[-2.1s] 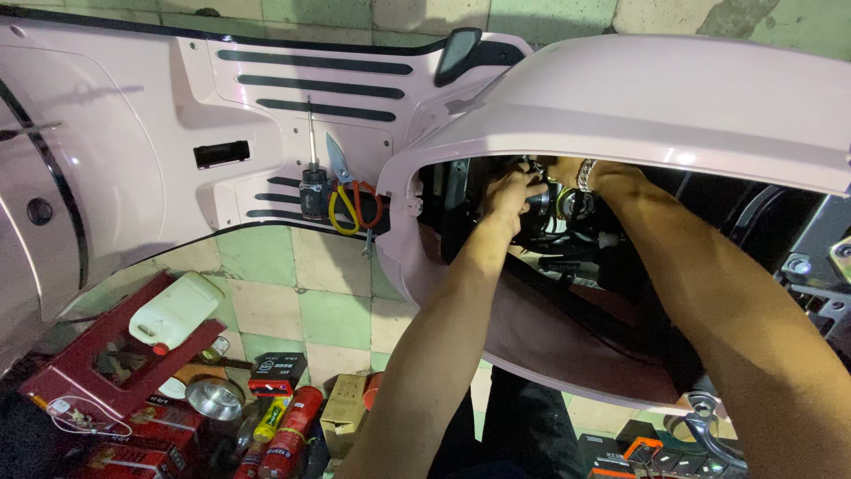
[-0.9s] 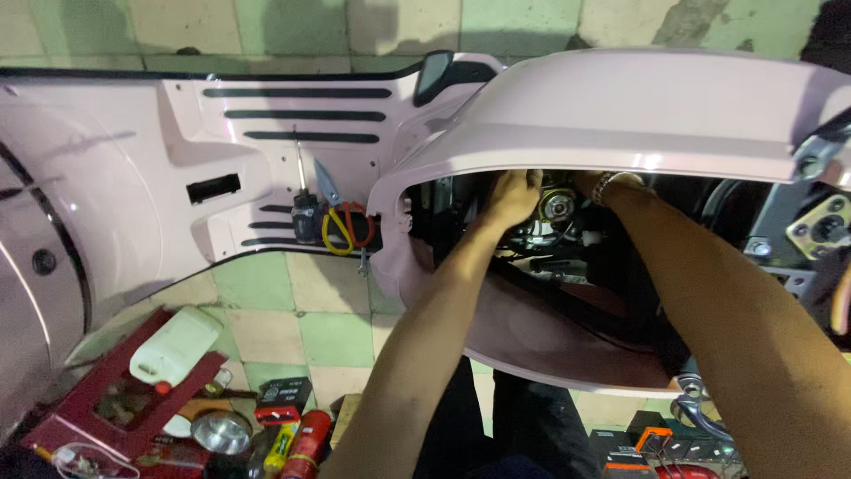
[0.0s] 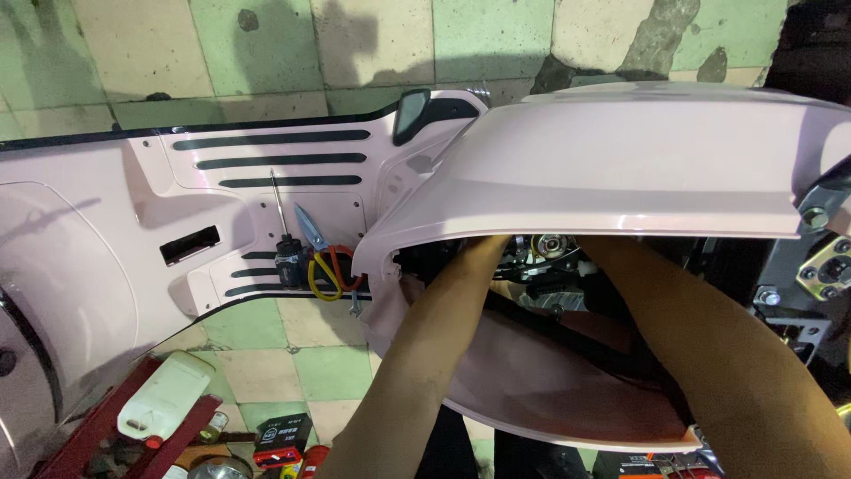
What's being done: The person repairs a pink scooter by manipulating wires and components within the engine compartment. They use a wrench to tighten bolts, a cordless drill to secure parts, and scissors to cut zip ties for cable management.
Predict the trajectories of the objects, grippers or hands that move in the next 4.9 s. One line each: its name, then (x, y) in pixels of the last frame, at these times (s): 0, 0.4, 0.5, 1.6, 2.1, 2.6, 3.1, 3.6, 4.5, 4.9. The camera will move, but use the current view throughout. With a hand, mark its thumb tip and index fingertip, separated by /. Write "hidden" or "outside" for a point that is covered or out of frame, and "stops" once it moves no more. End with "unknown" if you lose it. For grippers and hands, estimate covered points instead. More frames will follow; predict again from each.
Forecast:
right hand: (556, 184)/(561, 172) (563, 198)/(568, 189) (562, 199)/(567, 190) (584, 244)/(585, 243) (572, 204)/(566, 210) (565, 198)/(558, 203) (562, 195)/(557, 200) (564, 191)/(559, 195) (567, 186)/(564, 188) (566, 187)/(565, 187)

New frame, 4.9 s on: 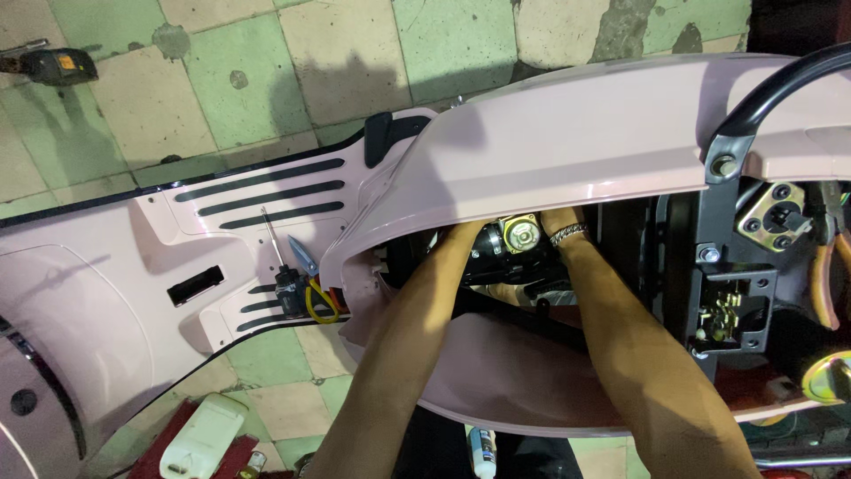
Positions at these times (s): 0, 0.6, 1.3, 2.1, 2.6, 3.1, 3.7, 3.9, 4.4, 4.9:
left hand: (506, 174)/(505, 162) (506, 173)/(505, 161) (498, 169)/(496, 157) (503, 178)/(501, 167) (494, 182)/(493, 173) (494, 185)/(493, 177) (497, 185)/(494, 174) (498, 182)/(495, 172) (501, 183)/(497, 172) (498, 192)/(497, 180)
right hand: (540, 179)/(543, 180) (544, 180)/(549, 184) (541, 182)/(547, 182) (539, 190)/(547, 188) (537, 200)/(547, 197) (536, 193)/(543, 192) (533, 194)/(540, 201) (534, 196)/(541, 198) (534, 197)/(540, 211) (534, 195)/(543, 196)

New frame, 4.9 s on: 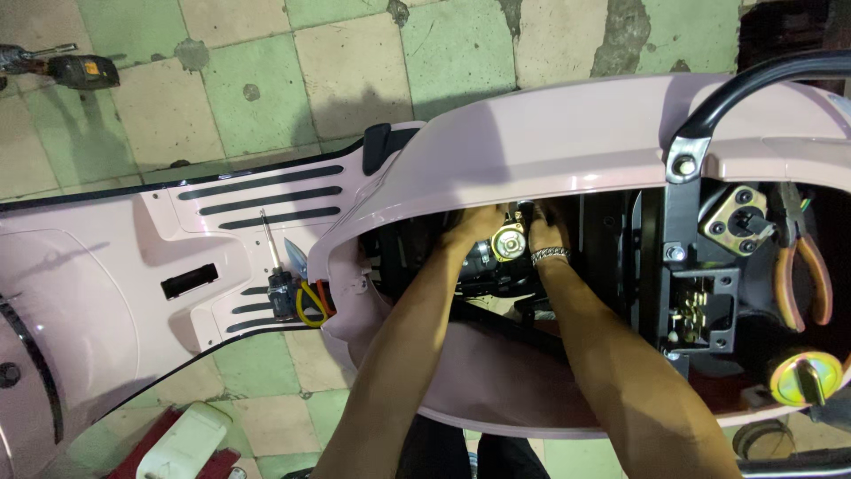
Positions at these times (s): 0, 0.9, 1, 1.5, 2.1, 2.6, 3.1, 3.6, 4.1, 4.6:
left hand: (503, 197)/(503, 187) (501, 204)/(496, 192) (500, 201)/(495, 190) (496, 190)/(491, 175) (496, 196)/(493, 185) (494, 191)/(489, 178) (503, 195)/(494, 178) (498, 194)/(491, 179) (508, 181)/(505, 167) (488, 199)/(488, 187)
right hand: (538, 203)/(547, 206) (543, 243)/(549, 209) (542, 239)/(548, 207) (539, 237)/(548, 221) (539, 236)/(543, 210) (536, 239)/(544, 214) (540, 227)/(550, 228) (539, 222)/(550, 212) (540, 228)/(549, 224) (530, 230)/(543, 211)

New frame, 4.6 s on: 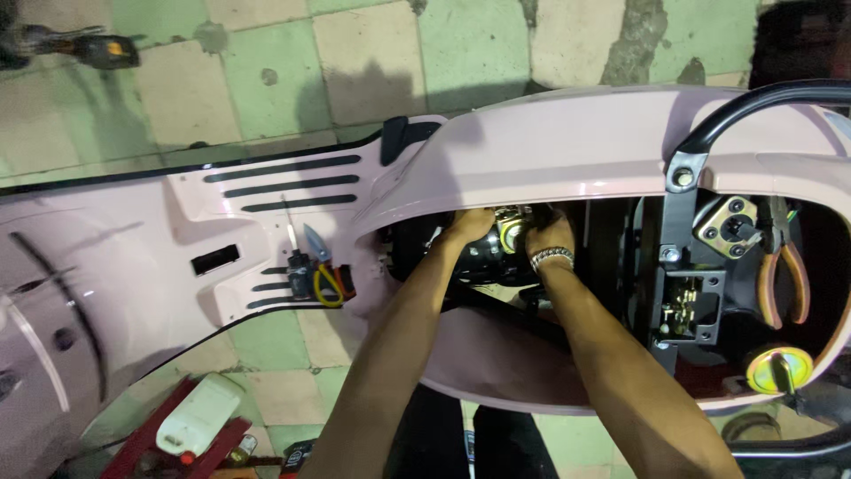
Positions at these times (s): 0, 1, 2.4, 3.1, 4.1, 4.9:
left hand: (499, 199)/(500, 187) (136, 478)/(150, 456) outside (492, 322)/(490, 310) (531, 223)/(518, 207) (533, 226)/(521, 210)
right hand: (538, 230)/(551, 213) (374, 371)/(370, 353) outside (564, 257)/(577, 236) unknown

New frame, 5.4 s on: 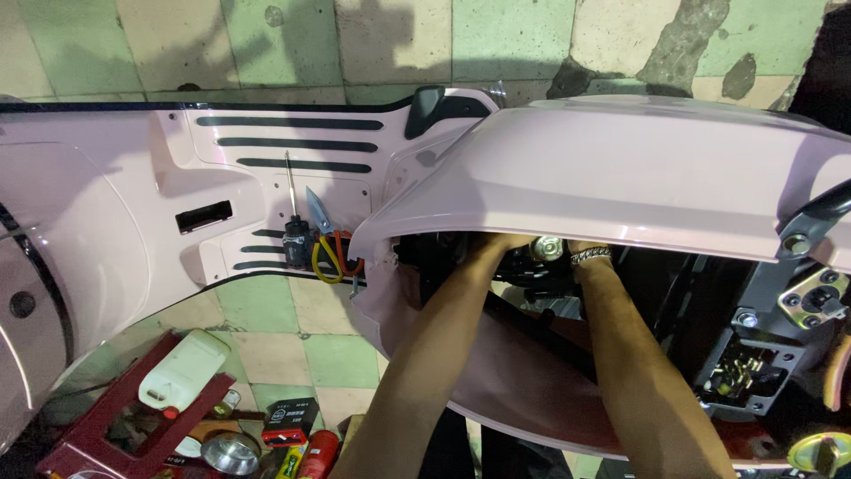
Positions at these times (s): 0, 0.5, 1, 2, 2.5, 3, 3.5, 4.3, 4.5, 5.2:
left hand: (547, 199)/(536, 180) (549, 200)/(537, 180) (547, 198)/(536, 177) (547, 187)/(536, 165) (549, 188)/(539, 165) (553, 190)/(544, 165) (551, 185)/(544, 160) (538, 177)/(529, 150) (515, 197)/(510, 175) (292, 454)/(300, 432)

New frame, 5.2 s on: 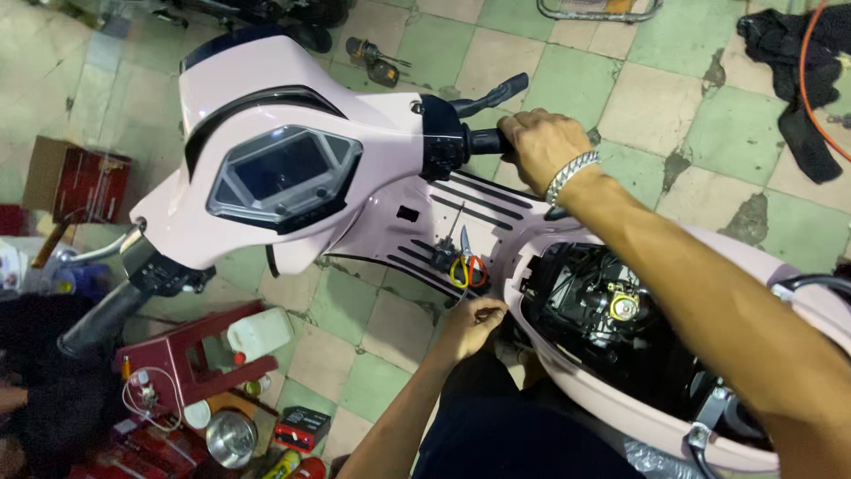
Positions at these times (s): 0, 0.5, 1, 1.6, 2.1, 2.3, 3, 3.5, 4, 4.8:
small silver wrench: hidden hidden (484, 289) (469, 295) (473, 311) (497, 342) hidden hidden hidden hidden
pink scooter handlebar with display: (282, 173) (306, 174) (289, 169) hidden hidden hidden hidden hidden hidden hidden
left hand: (503, 313)/(505, 308) (504, 302)/(508, 296) (488, 305)/(489, 301) (469, 302)/(457, 289) (469, 337)/(464, 343) (492, 350)/(490, 345) (637, 286)/(633, 282) (637, 287)/(644, 287) (637, 289)/(643, 285) (658, 288)/(656, 276)
right hand: (511, 150)/(507, 131) (537, 162)/(532, 138) (568, 262)/(576, 252) (490, 340)/(493, 334) (502, 335)/(503, 325) (542, 327)/(547, 305) (662, 338)/(662, 339) (656, 334)/(658, 335) (655, 325)/(657, 327) (636, 323)/(665, 300)

